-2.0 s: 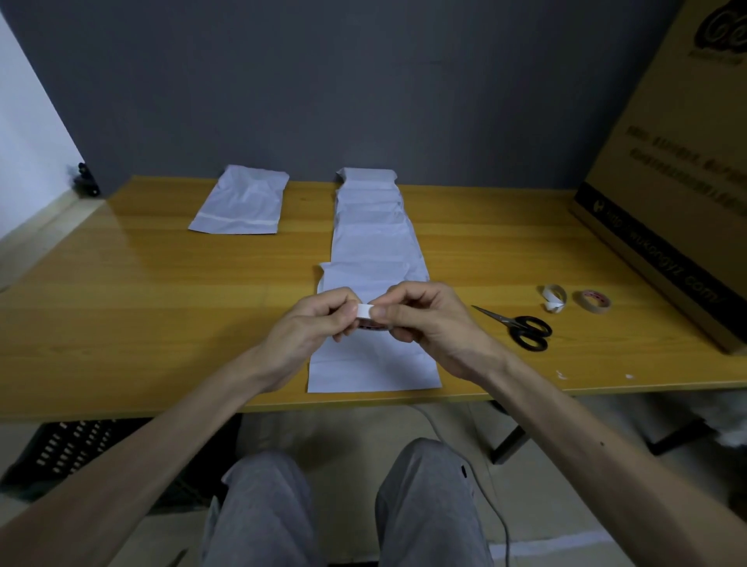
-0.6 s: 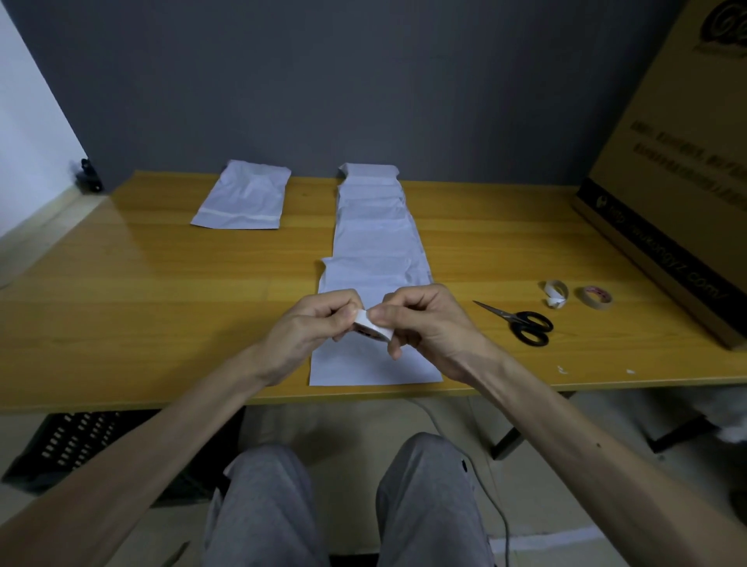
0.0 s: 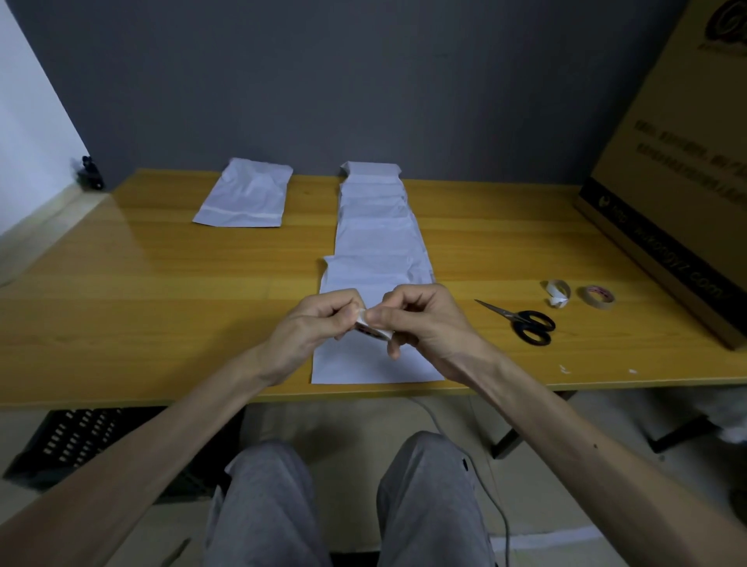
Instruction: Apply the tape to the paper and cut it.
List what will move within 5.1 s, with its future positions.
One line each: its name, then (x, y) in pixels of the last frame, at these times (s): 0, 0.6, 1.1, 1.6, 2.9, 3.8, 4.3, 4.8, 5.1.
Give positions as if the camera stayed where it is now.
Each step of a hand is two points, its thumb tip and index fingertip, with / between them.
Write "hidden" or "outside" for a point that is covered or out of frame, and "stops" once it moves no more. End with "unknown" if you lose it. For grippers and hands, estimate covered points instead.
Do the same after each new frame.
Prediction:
white tape roll: (372, 325) (372, 320) (373, 325) (370, 328) (378, 301) (379, 304) (376, 308) (378, 309) (381, 316)
left hand: (364, 303)/(351, 331) (362, 300)/(351, 327) (360, 305)/(356, 330) (361, 304)/(352, 330) (354, 300)/(349, 312) (357, 301)/(355, 315) (353, 298)/(352, 315) (362, 307)/(376, 312) (366, 314)/(385, 314)
right hand: (368, 318)/(373, 324) (372, 314)/(372, 319) (373, 312)/(377, 326) (370, 319)/(369, 325) (372, 317)/(365, 299) (372, 319)/(366, 302) (374, 319)/(366, 310) (378, 308)/(383, 318) (376, 318)/(389, 329)

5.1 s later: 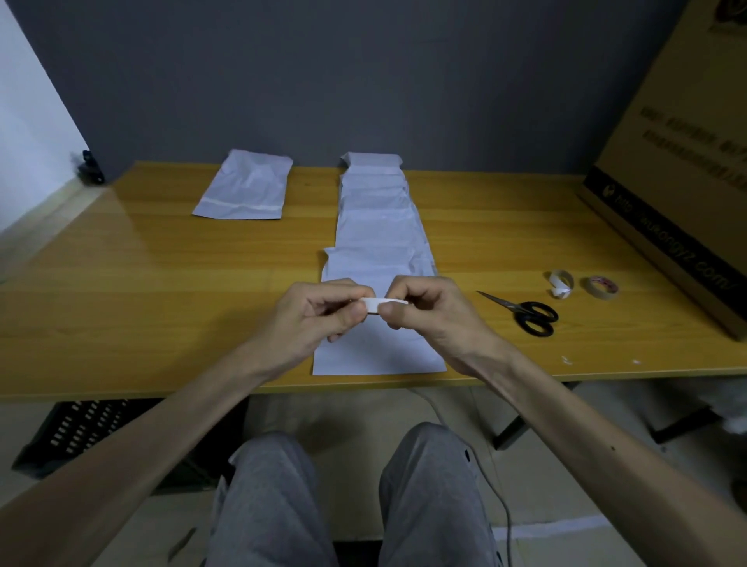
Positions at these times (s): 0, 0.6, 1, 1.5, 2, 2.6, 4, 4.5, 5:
left hand: (366, 304)/(386, 305) (370, 306)/(387, 307) (365, 303)/(384, 302) (366, 302)/(385, 302) (366, 301)/(386, 301) (370, 306)/(388, 304) (370, 316)/(376, 326) (376, 319)/(376, 332) (375, 307)/(370, 333)
right hand: (377, 308)/(390, 320) (383, 305)/(385, 317) (391, 309)/(383, 314) (380, 300)/(391, 320) (374, 297)/(393, 323) (381, 303)/(399, 326) (393, 302)/(390, 310) stops

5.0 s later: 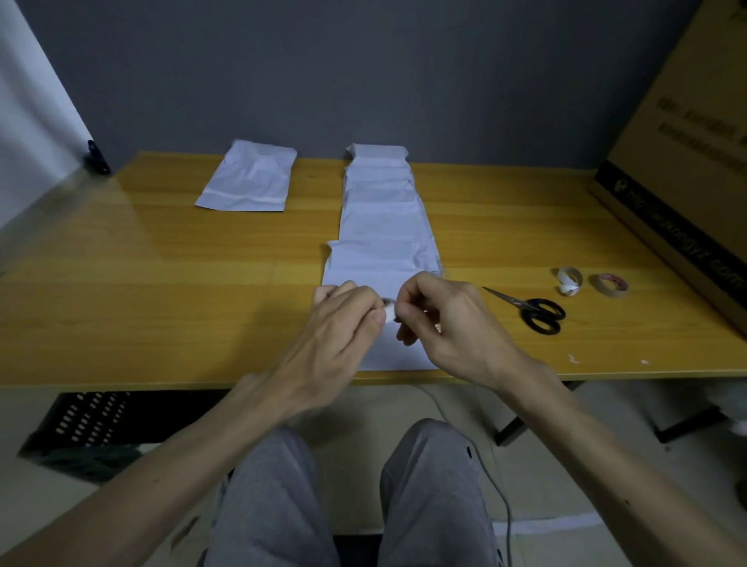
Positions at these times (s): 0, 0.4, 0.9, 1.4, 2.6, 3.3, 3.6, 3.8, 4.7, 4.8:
left hand: (378, 303)/(373, 329) (367, 301)/(362, 327) (367, 297)/(361, 325) (363, 291)/(364, 317) (367, 291)/(366, 317) (366, 288)/(368, 312) stops
right hand: (399, 303)/(402, 312) (391, 305)/(393, 316) (385, 297)/(383, 298) (391, 303)/(366, 305) (391, 302)/(366, 304) (389, 299)/(383, 287) (389, 296)/(393, 311) (391, 295)/(390, 311) (391, 289)/(385, 312) (386, 288)/(386, 310)

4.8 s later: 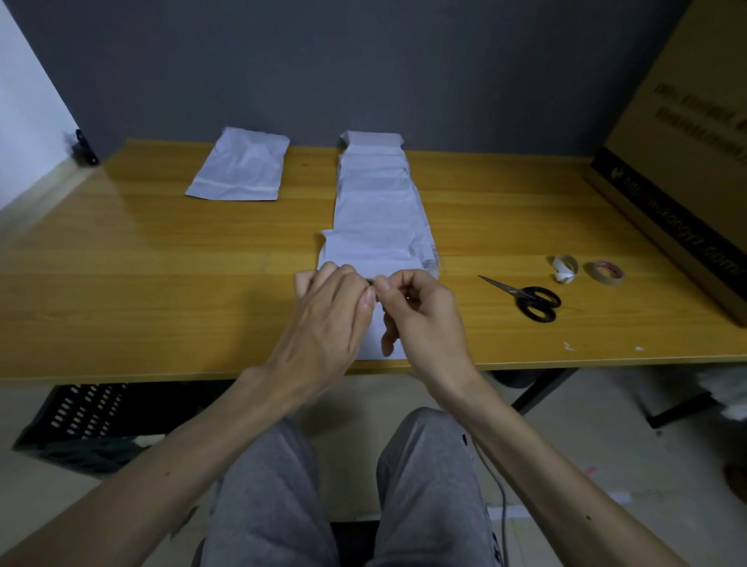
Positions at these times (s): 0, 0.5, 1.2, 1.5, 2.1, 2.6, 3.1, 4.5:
white tape roll: (368, 293) (377, 297) (376, 300) (366, 298) (371, 296) (369, 309) (384, 307) (347, 315)
left hand: (363, 278)/(366, 301) (374, 281)/(377, 304) (369, 283)/(375, 308) (360, 277)/(351, 309) (365, 283)/(368, 308) (363, 279)/(356, 299) (353, 272)/(364, 291) (322, 307)/(313, 323)
right hand: (380, 276)/(380, 299) (395, 279)/(391, 303) (390, 280)/(402, 312) (415, 280)/(432, 302) (389, 279)/(398, 309) (404, 291)/(429, 306) (391, 301)/(382, 312) (344, 304)/(339, 299)

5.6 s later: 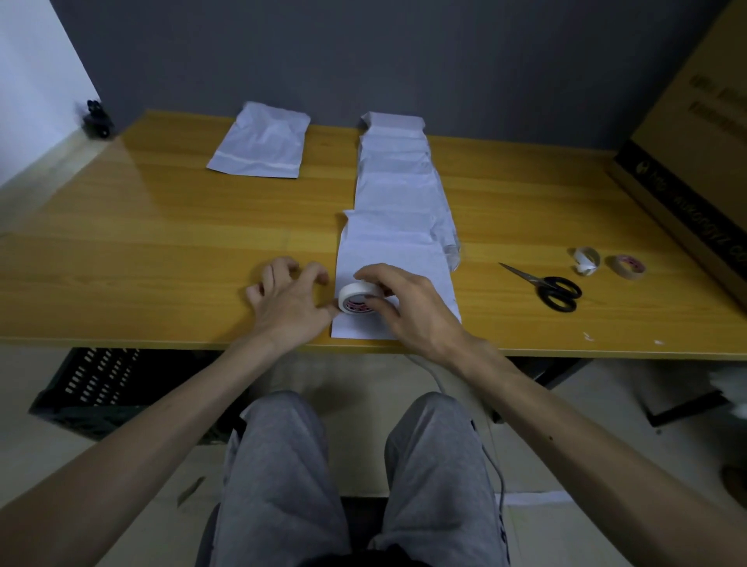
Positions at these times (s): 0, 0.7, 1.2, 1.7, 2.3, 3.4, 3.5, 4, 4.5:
white tape roll: (361, 299) (382, 301) (401, 303) (402, 302) (396, 301) stops
left hand: (339, 299)/(329, 280) (337, 295)/(329, 294) (336, 294)/(332, 295) (339, 296)/(332, 297) (340, 304)/(339, 301) (383, 346)/(365, 302) (382, 350)/(371, 299) (390, 352)/(377, 295) (393, 358)/(378, 298)
right hand: (369, 293)/(357, 275) (412, 295)/(373, 283) (438, 294)/(388, 288) (423, 292)/(382, 283) (400, 295)/(378, 284) (411, 296)/(380, 273) (406, 294)/(390, 273) (403, 298)/(388, 282) (403, 298)/(387, 282)

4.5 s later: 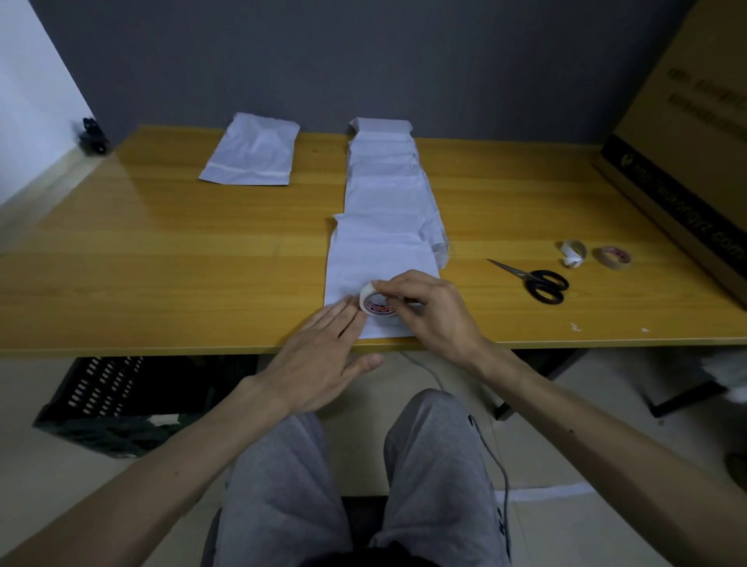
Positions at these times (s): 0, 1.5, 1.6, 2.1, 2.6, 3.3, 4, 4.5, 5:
white tape roll: (381, 299) (431, 299) (428, 300) (425, 304) (422, 303) (418, 302) (415, 301) (421, 301) (459, 305)
left hand: (382, 354)/(368, 298) (384, 348)/(372, 293) (381, 346)/(369, 293) (384, 331)/(368, 301) (394, 336)/(380, 296) (406, 347)/(398, 301) (414, 351)/(404, 299) (409, 351)/(404, 300) (407, 351)/(403, 300)
right hand: (391, 296)/(375, 281) (437, 292)/(418, 273) (433, 295)/(421, 287) (434, 294)/(411, 287) (423, 297)/(406, 290) (425, 295)/(413, 283) (422, 298)/(413, 284) (436, 297)/(416, 282) (479, 300)/(447, 294)

